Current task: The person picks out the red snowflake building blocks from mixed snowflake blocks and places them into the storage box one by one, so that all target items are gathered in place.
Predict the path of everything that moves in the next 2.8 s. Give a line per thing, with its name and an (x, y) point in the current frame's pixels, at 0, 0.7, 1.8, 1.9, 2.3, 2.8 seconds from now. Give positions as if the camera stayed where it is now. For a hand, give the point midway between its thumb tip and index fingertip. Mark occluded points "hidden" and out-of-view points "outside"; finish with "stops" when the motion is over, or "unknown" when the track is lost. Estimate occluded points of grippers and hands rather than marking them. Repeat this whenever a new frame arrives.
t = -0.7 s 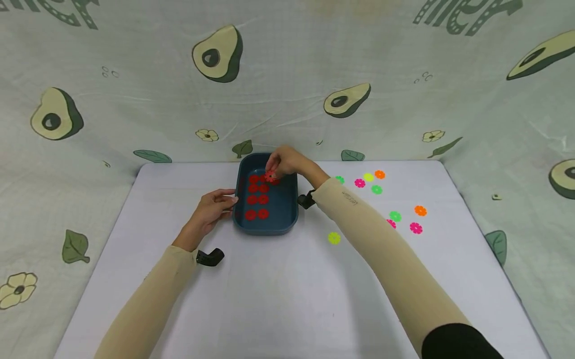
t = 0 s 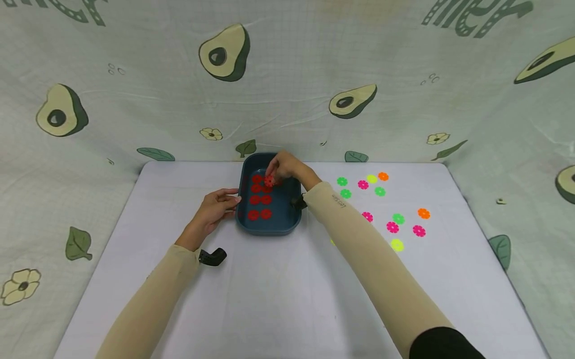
red snowflake block: (270, 182) (276, 187) (280, 191) stops
right hand: (272, 179) (277, 184) (293, 172) (300, 172) (328, 171) (365, 180)

